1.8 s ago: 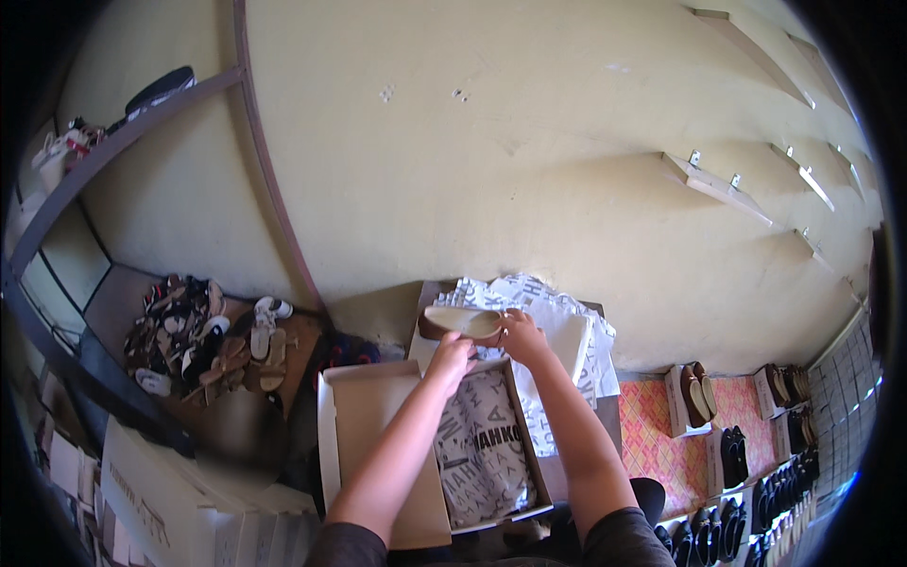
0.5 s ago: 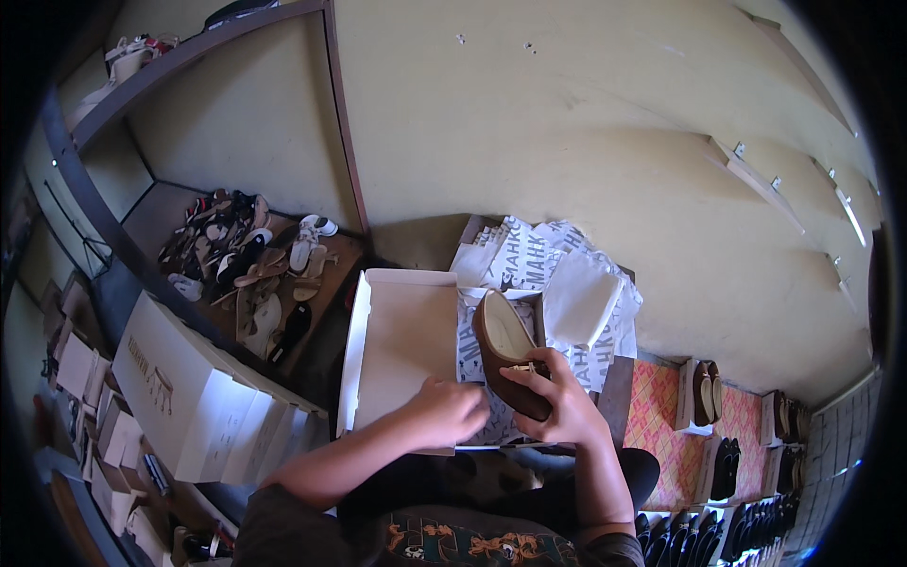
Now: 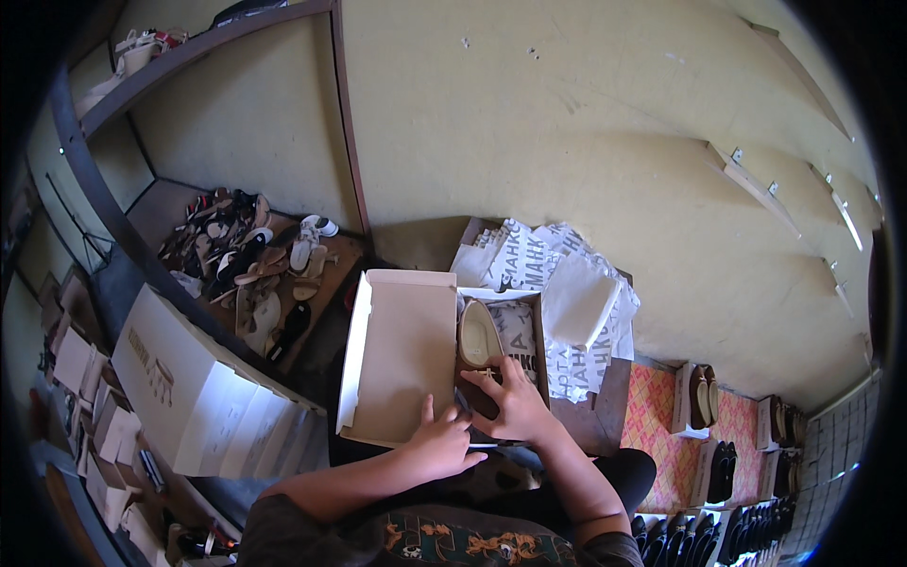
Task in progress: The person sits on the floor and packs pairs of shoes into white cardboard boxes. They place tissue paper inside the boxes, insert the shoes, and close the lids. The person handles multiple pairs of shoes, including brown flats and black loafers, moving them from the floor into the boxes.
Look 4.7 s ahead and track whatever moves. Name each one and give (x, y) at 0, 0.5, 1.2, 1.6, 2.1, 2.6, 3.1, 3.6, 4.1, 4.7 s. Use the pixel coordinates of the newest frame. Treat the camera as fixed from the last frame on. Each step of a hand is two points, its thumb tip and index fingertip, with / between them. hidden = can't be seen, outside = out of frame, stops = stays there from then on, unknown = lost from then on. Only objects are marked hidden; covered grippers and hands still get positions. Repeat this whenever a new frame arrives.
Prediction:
brown flat shoe: (479, 354) (478, 360) (478, 366) (479, 372) (476, 373) (478, 370) (475, 368) hidden hidden hidden
white MAHKOTA shoebox: (446, 361) (448, 363) (448, 364) (447, 363) (446, 366) (447, 362) (452, 359) (517, 354) (512, 364) (507, 368)
left hand: (482, 457)/(460, 436) (476, 457)/(460, 443) (476, 461)/(459, 448) (475, 463)/(462, 446) (474, 464)/(464, 445) (444, 414)/(432, 378) (371, 365)/(363, 334) (500, 372)/(494, 319) (529, 399)/(527, 363) (520, 405)/(521, 368)
right hand: (478, 413)/(471, 374) (475, 421)/(469, 383) (477, 416)/(467, 385) (470, 371)/(469, 341) (462, 362)/(466, 331) (485, 365)/(476, 348) (540, 374)/(539, 352) (563, 367)/(547, 355) (558, 380)/(555, 359) (544, 389)/(547, 368)

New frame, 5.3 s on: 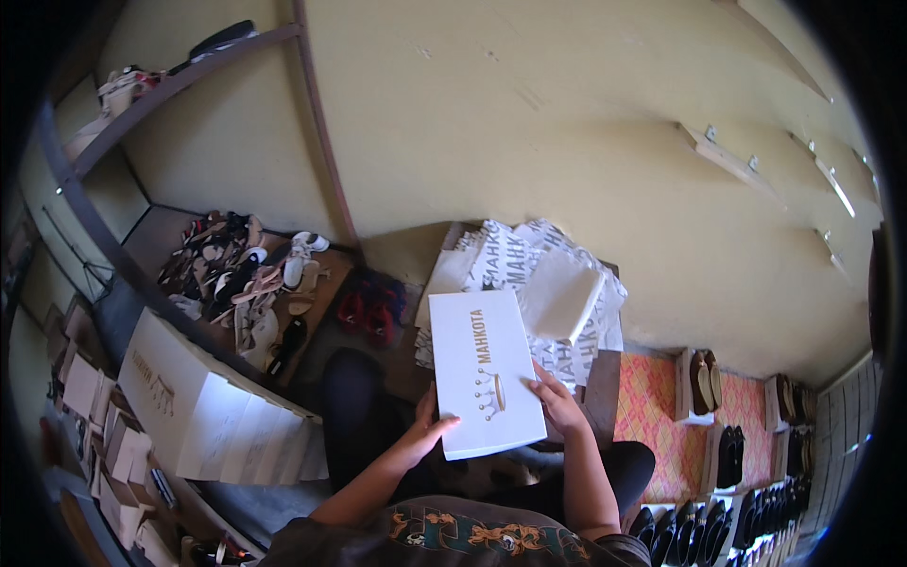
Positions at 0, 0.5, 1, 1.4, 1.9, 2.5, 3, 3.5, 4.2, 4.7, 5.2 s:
white MAHKOTA shoebox: (485, 373) (343, 360) (159, 390) (148, 373) (142, 374) (126, 362) stops
white MAHKOTA shoebox: (627, 541) (627, 541) (627, 541) (627, 541) (627, 541) (627, 541) (627, 541) (627, 541) (627, 539) (634, 524) (694, 485)
pair of black pointed flats: (650, 539) (650, 539) (650, 539) (650, 539) (650, 539) (650, 539) (650, 539) (650, 539) (635, 540) (643, 522) (700, 480)
left hand: (455, 418)/(438, 381) (357, 468)/(291, 400) (153, 463)/(160, 432) (160, 437)/(143, 418) (152, 446)/(138, 425) (356, 417)/(365, 402) (616, 485)/(626, 485) (674, 519)/(676, 518) (642, 511)/(640, 504) (643, 502)/(641, 490) (682, 458)/(679, 421)
right hand: (529, 384)/(526, 363) (452, 394)/(436, 323) (188, 345)/(184, 311) (157, 318)/(159, 300) (171, 300)/(178, 289) (453, 384)/(455, 306) (641, 512)/(671, 492) outside (594, 563)/(582, 563) (600, 548)/(589, 549) (653, 530)/(641, 525)

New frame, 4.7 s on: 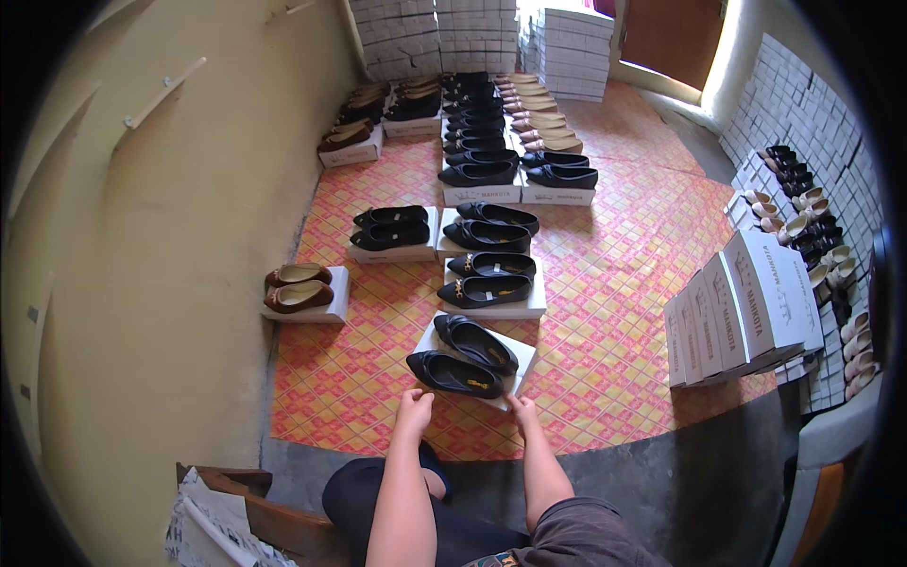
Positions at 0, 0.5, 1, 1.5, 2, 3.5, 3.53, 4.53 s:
white MAHKOTA shoebox: (472, 363) (389, 378) (244, 566) outside outside outside outside outside
pair of black pointed flats: (466, 360) (378, 378) (232, 562) outside outside outside outside outside
left hand: (433, 394)/(420, 390) (337, 446)/(297, 435) outside outside outside outside outside outside
right hand: (506, 393)/(509, 403) (458, 434)/(454, 438) outside outside outside outside outside outside

